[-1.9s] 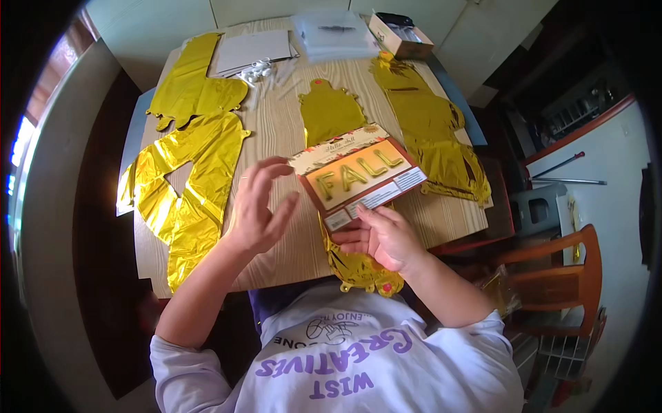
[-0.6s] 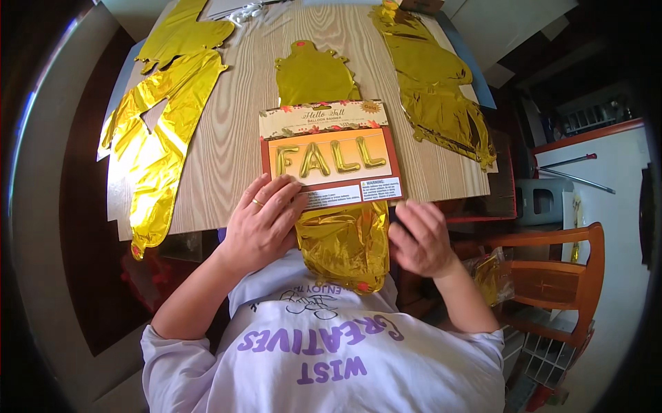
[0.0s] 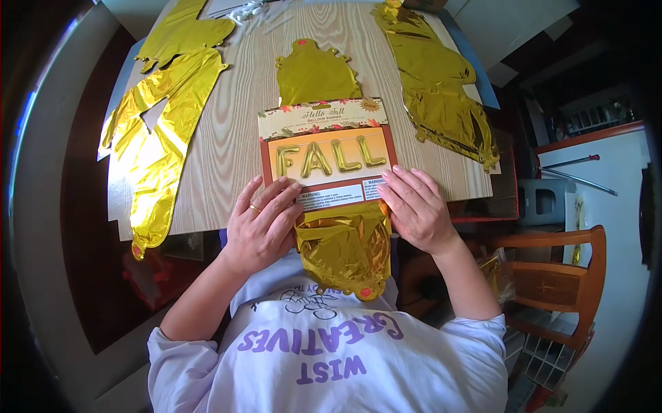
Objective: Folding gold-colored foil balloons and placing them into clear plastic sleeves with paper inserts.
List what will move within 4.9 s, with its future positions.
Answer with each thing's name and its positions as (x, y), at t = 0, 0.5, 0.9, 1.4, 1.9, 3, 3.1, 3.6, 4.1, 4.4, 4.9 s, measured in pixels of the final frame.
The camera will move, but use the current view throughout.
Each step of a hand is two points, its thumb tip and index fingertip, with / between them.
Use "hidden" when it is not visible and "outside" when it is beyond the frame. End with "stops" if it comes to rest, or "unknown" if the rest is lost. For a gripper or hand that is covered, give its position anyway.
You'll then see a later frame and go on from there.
FALL printed paper insert card: (329, 156) (328, 154) (329, 154) (329, 152) (332, 153) (340, 179) stops
gold foil letter balloon: (331, 170) (329, 165) (330, 154) (329, 149) (329, 136) (334, 102) (336, 101) (346, 107) (349, 101) (334, 154) (338, 165)
left hand: (290, 220)/(299, 205) (289, 210)/(288, 201) (295, 208)/(294, 205) (298, 245)/(280, 178) (353, 243)/(364, 181) (343, 206)/(350, 168) (343, 204)/(351, 168) (340, 205)/(353, 170) (335, 202)/(352, 165) (335, 204)/(346, 175) (333, 235)/(322, 160)
right hand: (393, 205)/(383, 186) (385, 198)/(384, 184) (383, 190)/(393, 166) (381, 194)/(378, 178) (383, 122)/(387, 103) (385, 134)/(391, 125) (383, 124)/(390, 115) (358, 87)/(370, 88) (362, 76)/(368, 75) (372, 173)/(360, 161) (363, 203)/(355, 184)

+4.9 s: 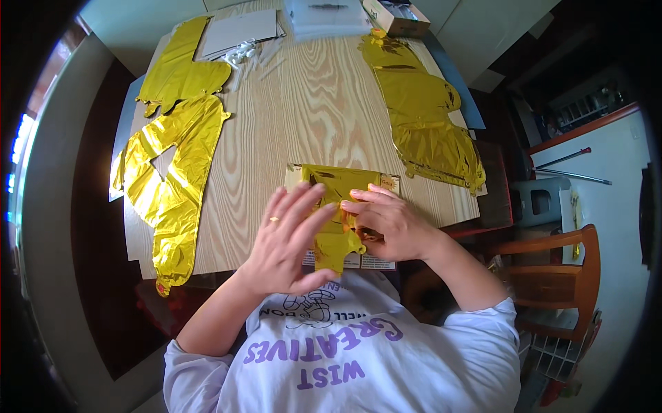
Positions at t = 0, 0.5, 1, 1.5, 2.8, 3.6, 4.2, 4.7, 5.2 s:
FALL printed paper insert card: (342, 217) (347, 251) (358, 247) (357, 192) (323, 217) (322, 225) (468, 143) (318, 191) (307, 174)
gold foil letter balloon: (339, 206) (350, 236) (358, 235) (353, 182) (318, 209) (324, 214) (325, 224) (315, 209) (315, 179)
left hand: (340, 271)/(327, 209) (326, 302)/(338, 256) (330, 277)/(350, 249) (295, 265)/(298, 234) (326, 247)/(298, 189) (326, 234)/(307, 177) (329, 244)/(316, 184) (317, 226)/(307, 183) (296, 200)/(288, 163)
right hand: (363, 238)/(355, 223) (396, 256)/(379, 255) (388, 244)/(383, 234) (317, 222)/(321, 219) (326, 208)/(328, 162) (384, 244)/(388, 254) (501, 193)/(496, 196) (378, 201)/(393, 198) (340, 166)/(330, 135)

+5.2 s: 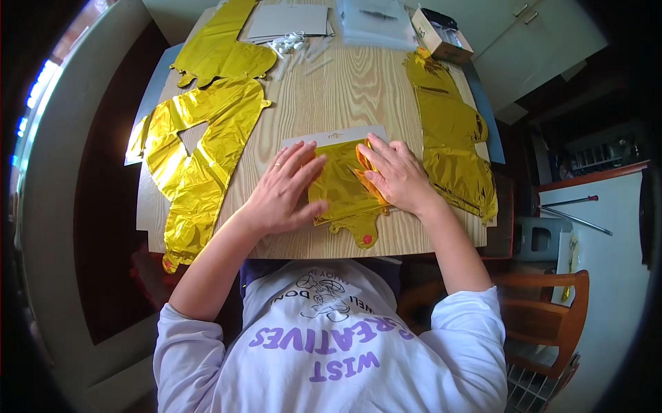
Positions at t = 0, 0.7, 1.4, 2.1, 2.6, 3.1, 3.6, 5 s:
FALL printed paper insert card: (338, 178) (342, 172) (339, 171) (350, 200) (350, 200) (350, 200) (350, 200) (349, 209)
gold foil letter balloon: (343, 184) (343, 179) (347, 177) (344, 169) (350, 203) (354, 191) (352, 188) (349, 207)
small white ribbon bundle: hidden hidden (297, 47) (360, 194) hidden hidden hidden hidden
left hand: (323, 201)/(322, 163) (307, 203)/(321, 182) (317, 216)/(325, 185) (304, 165)/(311, 155) (305, 193)/(320, 183) (317, 183)/(316, 177) (317, 176)/(317, 174) (327, 260)/(315, 188)
right hand: (368, 175)/(364, 144) (373, 172)/(370, 142) (301, 55)/(306, 53) (367, 203)/(372, 194) (370, 271)/(366, 236) (369, 220)/(371, 212) (357, 213)/(358, 198) (352, 210)/(373, 170)

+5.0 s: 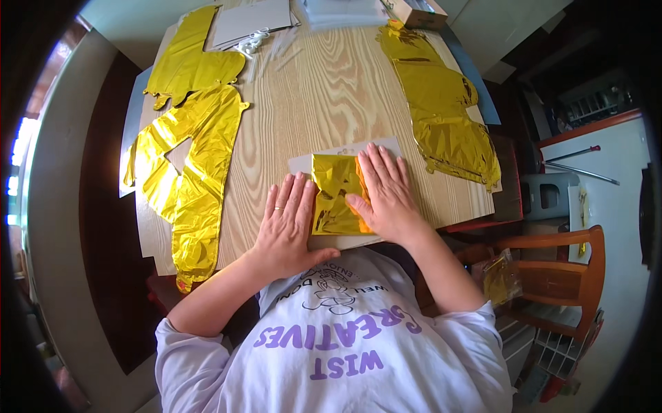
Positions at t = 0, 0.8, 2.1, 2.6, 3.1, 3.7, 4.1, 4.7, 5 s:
FALL printed paper insert card: (346, 196) (338, 183) (352, 181) (352, 181) (352, 181) (359, 230) (360, 225) (346, 248) (367, 226)
gold foil letter balloon: (346, 194) (348, 184) (355, 182) (355, 182) (355, 182) (362, 230) (362, 227) (350, 247) (366, 227)
clear plastic sleeve: hidden hidden outside outside (313, 52) (321, 126) (315, 132) (323, 156) (319, 163)
left hand: (333, 252)/(308, 181) (360, 219)/(327, 157) (356, 227)/(336, 170) (340, 214)/(337, 172) (292, 70)/(307, 39) (287, 139)/(297, 123) (301, 162)/(302, 149) (312, 177)/(316, 167) (310, 197)/(319, 183)
right hand: (350, 197)/(365, 153) (357, 193)/(362, 142) (352, 4)/(366, 7) outside (329, 54)/(344, 58) (387, 203)/(392, 182) (386, 253)/(374, 241) (377, 262)/(370, 239) (379, 251)/(381, 231)

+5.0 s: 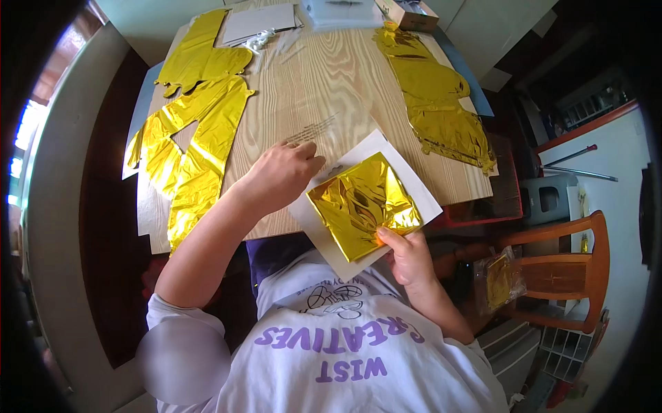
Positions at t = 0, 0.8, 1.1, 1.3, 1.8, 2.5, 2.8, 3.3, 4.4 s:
FALL printed paper insert card: (365, 205) (314, 253) (326, 288) (326, 286) (329, 258) (339, 209) (339, 213) (337, 189) (337, 189)
gold foil letter balloon: (365, 206) (313, 256) (330, 288) (329, 286) (331, 260) (337, 201) (337, 206) (337, 184) (337, 184)
clear plastic sleeve: (319, 145) (311, 218) (324, 272) (325, 277) (329, 255) (339, 210) (339, 213) (337, 190) (337, 190)
left hand: (310, 175)/(318, 162) (267, 216)/(285, 196) (285, 262)/(300, 242) (279, 270)/(295, 258) (267, 249)/(284, 241) (308, 264)/(275, 206) (309, 267)/(282, 218) (305, 257)/(264, 198) (346, 249)/(352, 193)
right hand: (379, 232)/(380, 212) (412, 258)/(385, 231) (396, 233)/(381, 219) (386, 244)/(372, 240) (391, 222)/(383, 227) (382, 228)/(376, 198) (380, 249)/(387, 211) (389, 237)/(416, 205) (382, 235)/(377, 214)

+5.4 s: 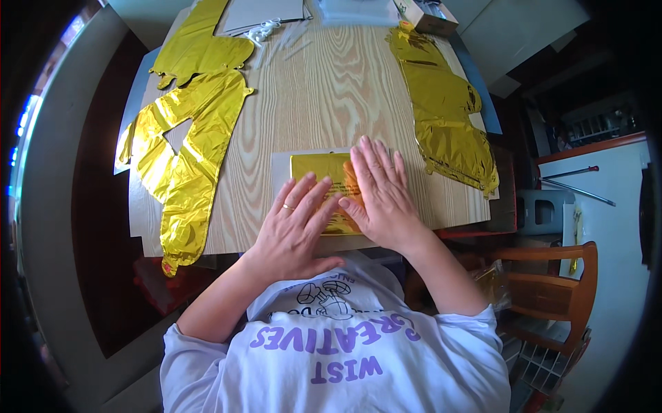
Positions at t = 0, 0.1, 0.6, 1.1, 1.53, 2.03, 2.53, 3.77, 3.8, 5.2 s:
FALL printed paper insert card: (333, 200) (333, 200) (333, 200) (333, 200) (333, 188) (322, 168) (321, 167) (325, 174) stops
gold foil letter balloon: (333, 194) (333, 194) (333, 194) (333, 194) (333, 184) (322, 164) (319, 163) (324, 167) stops
clear plastic sleeve: (333, 200) (333, 200) (333, 200) (333, 200) (332, 189) (323, 172) (322, 171) (325, 177) stops
clear plastic straw: hidden hidden (295, 52) (299, 52) (326, 119) (369, 238) (362, 234) (380, 196) stops
left hand: (341, 261)/(341, 192) (348, 257)/(339, 175) (337, 232)/(323, 152) (341, 235)/(337, 164) (333, 230)/(331, 209) (328, 220)/(327, 208) (326, 214)/(326, 206) (336, 233)/(350, 219) (337, 234)/(352, 220) (335, 235)/(356, 225)
right hand: (341, 201)/(358, 150) (336, 208)/(353, 155) (328, 190)/(342, 136) (314, 55)/(313, 48) (367, 128)/(369, 124) (389, 246)/(393, 243) (383, 240)/(387, 240) (390, 238)/(395, 228) (390, 238)/(395, 228) (387, 272)/(392, 268)

